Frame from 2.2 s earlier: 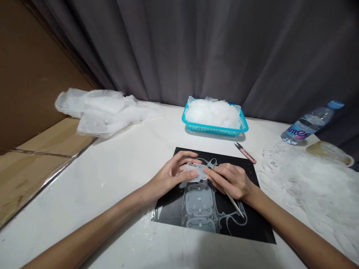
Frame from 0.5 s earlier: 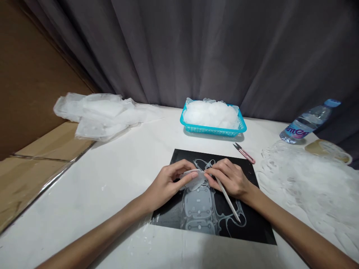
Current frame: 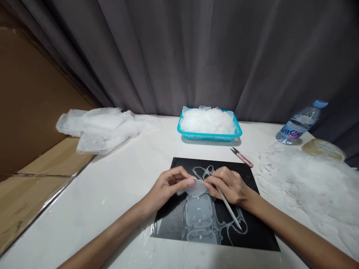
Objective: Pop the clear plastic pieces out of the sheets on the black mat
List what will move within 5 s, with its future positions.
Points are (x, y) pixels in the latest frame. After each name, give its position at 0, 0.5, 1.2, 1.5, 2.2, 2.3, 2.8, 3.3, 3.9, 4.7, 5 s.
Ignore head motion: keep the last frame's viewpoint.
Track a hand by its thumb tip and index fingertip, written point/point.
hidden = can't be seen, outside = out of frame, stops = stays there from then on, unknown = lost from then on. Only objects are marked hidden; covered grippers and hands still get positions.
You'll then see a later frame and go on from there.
white craft tool: (227, 204) (218, 186) (216, 188) (218, 190) (223, 187) (224, 188) (225, 178) (230, 179) (231, 169) (233, 175) (234, 165)
clear plastic sheet frame: (216, 209) (212, 203) (211, 204) (214, 209) (211, 203) (211, 202) (213, 200) (214, 199) (214, 199) (214, 199) (215, 192)
clear square plastic piece: (194, 187) (164, 124) hidden hidden hidden hidden hidden hidden hidden hidden hidden
clear square plastic piece: (199, 211) (199, 211) (199, 211) (196, 214) (194, 196) (195, 195) (198, 191) (198, 191) (199, 190) (198, 192) (199, 185)
clear square plastic piece: (201, 237) (201, 238) (200, 240) (199, 240) (195, 228) (195, 227) (196, 224) (197, 223) (197, 223) (198, 224) (202, 216)
left hand: (195, 181)/(191, 184) (162, 116)/(157, 122) (191, 169)/(188, 169) (204, 203)/(194, 191) (184, 163)/(183, 164) (184, 163)/(184, 163) (200, 192)/(201, 175) (202, 192)/(201, 158) (202, 192)/(197, 167) (202, 192)/(201, 162) (201, 189)/(200, 171)
right hand: (208, 183)/(206, 182) (206, 169)/(200, 161) (203, 168)/(201, 165) (201, 173)/(203, 172) (206, 170)/(206, 172) (209, 166)/(209, 169) (214, 159)/(214, 161) (217, 159)/(216, 161) (219, 156)/(214, 157) (215, 159)/(214, 162) (224, 159)/(216, 152)

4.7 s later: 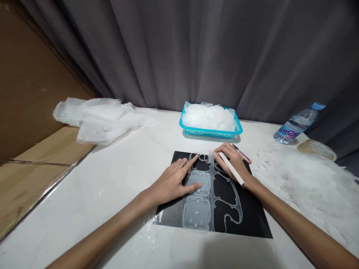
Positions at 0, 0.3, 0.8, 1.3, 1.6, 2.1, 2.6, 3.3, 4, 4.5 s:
white craft tool: (231, 169) (233, 160) (237, 172) (232, 184) (227, 190) (228, 190) (226, 194) (230, 199) (230, 217) (248, 162)
clear plastic sheet frame: (213, 191) (214, 185) (212, 186) (211, 185) (210, 187) (210, 188) (208, 187) (209, 188) (207, 188) (206, 187)
clear square plastic piece: (199, 183) (200, 176) (199, 178) (198, 176) (196, 177) (197, 178) (196, 177) (197, 176) (194, 181) (204, 156)
clear square plastic piece: (197, 213) (201, 206) (199, 207) (196, 204) (196, 204) (197, 205) (196, 204) (196, 204) (194, 208) (191, 207)
left hand: (202, 184)/(201, 156) (201, 181)/(199, 164) (199, 185)/(200, 166) (200, 195)/(203, 166) (197, 197)/(203, 167) (198, 196)/(201, 174) (198, 207)/(202, 173) (199, 198)/(203, 173) (198, 204)/(196, 159) (195, 206)/(194, 158)
right hand: (215, 153)/(214, 156) (224, 154)/(216, 147) (212, 162)/(207, 160) (207, 184)/(206, 184) (204, 186)/(203, 185) (205, 188)/(204, 188) (203, 192)/(202, 191) (206, 191)/(209, 197) (203, 194)/(199, 197) (221, 148)/(221, 152)

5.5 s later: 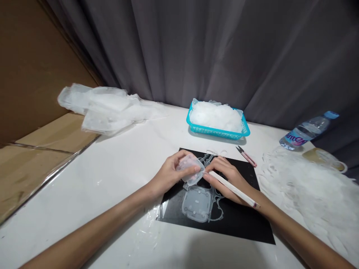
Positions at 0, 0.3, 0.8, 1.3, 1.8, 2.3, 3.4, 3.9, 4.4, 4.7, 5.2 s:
white craft tool: (232, 188) (239, 185) (229, 198) (229, 199) (227, 207) (233, 203) (219, 201) (213, 199) (219, 196) (224, 192) (218, 192)
clear plastic sheet frame: (213, 188) (213, 187) (213, 189) (213, 190) (213, 192) (211, 178) (213, 178) (211, 175) (213, 178) (215, 182) (213, 180)
clear square plastic piece: (191, 170) (192, 168) (192, 166) (193, 166) (193, 171) (189, 170) (193, 174) (193, 175) (192, 176) (193, 178) (194, 181)
clear square plastic piece: (197, 204) (197, 204) (197, 204) (197, 204) (197, 204) (202, 192) (207, 191) stops
left hand: (202, 167)/(195, 162) (200, 172)/(195, 161) (201, 170)/(196, 157) (202, 174)/(196, 158) (201, 180)/(197, 160) (196, 179)/(192, 165) (203, 180)/(195, 171) (203, 183)/(195, 174) (202, 183)/(193, 175) (201, 176)/(190, 178) (205, 175)/(199, 176)
right hand: (206, 175)/(206, 178) (220, 161)/(220, 165) (204, 179)/(205, 181) (201, 181)/(203, 182) (206, 181)/(207, 187) (207, 183)/(210, 183) (203, 185)/(204, 180) (208, 180)/(213, 189) (211, 181)/(209, 170) (206, 178)/(203, 177) (203, 181)/(206, 183)

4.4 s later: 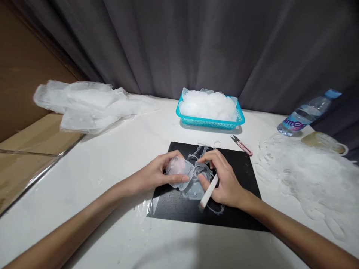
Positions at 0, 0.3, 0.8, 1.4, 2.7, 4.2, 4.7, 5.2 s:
white craft tool: (210, 191) (214, 186) (209, 186) (202, 190) (207, 191) (212, 208) (212, 186) (216, 104)
clear plastic sheet frame: (203, 172) (205, 177) (203, 174) (201, 174) (204, 172) (201, 164) (207, 166) (206, 167)
clear square plastic piece: (180, 172) (181, 174) (183, 177) (182, 182) (182, 186) (191, 178) (193, 165) hidden
clear square plastic piece: (194, 188) (194, 188) (194, 188) (194, 188) (194, 188) (194, 188) (194, 188) (196, 179)
left hand: (190, 179)/(183, 170) (189, 171)/(179, 174) (194, 170)/(189, 171) (193, 171)/(187, 177) (194, 182)/(193, 181) (189, 181)/(189, 178) (187, 169)/(190, 167) (197, 190)/(199, 176)
right hand: (201, 175)/(198, 164) (196, 173)/(193, 172) (193, 176)/(197, 178) (195, 177)/(196, 180) (195, 179)/(198, 183) (200, 179)/(200, 180) (204, 159)/(202, 162) (216, 92)/(217, 96)

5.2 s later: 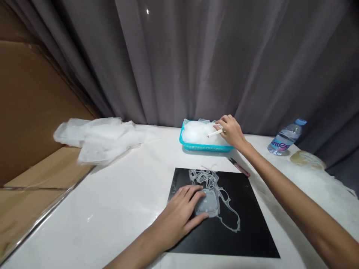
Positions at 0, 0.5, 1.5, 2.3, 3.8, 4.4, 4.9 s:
white craft tool: (217, 132) (248, 211) (240, 214) (241, 227) (244, 244) (232, 231) (230, 230)
clear plastic sheet frame: (214, 191) (206, 179) (207, 180) (208, 179) stops
clear square plastic piece: (206, 203) (205, 203) (207, 198) (207, 198) (208, 197) (207, 188) (206, 187)
left hand: (208, 215)/(209, 200) (207, 225)/(206, 200) (203, 211)/(211, 203) (208, 214)/(209, 200) (206, 210)/(208, 205) (210, 199)/(207, 209) (209, 198)/(206, 205)
right hand: (216, 123)/(217, 126) (221, 207)/(222, 215) (215, 215)/(215, 216) (216, 220)/(214, 220) (219, 216)/(212, 217) (214, 206)/(208, 197) (213, 207)/(206, 197)

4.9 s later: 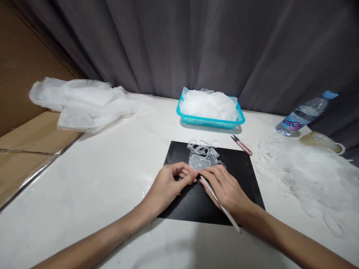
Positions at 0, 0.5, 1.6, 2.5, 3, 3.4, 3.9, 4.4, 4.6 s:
white craft tool: (220, 204) (220, 200) (223, 197) (241, 192) (229, 197) (234, 208) (230, 202) (233, 205) (233, 202)
clear square plastic piece: (199, 162) (200, 162) (201, 160) (197, 172) (195, 171) (193, 172) (194, 174) (192, 172) (175, 156)
left hand: (201, 173)/(197, 180) (196, 175)/(191, 180) (197, 177)/(195, 180) (198, 172)/(197, 174) (200, 170)/(199, 172) (198, 171)/(198, 176) (199, 174)/(201, 177) (196, 167)/(193, 174) (175, 144)/(172, 152)
right hand: (204, 182)/(198, 172) (205, 179)/(197, 172) (208, 177)/(201, 170) (211, 179)/(201, 171) (204, 173)/(211, 173) (212, 174)/(211, 182) (204, 177)/(209, 177) (213, 173)/(212, 181) (216, 171)/(217, 181)

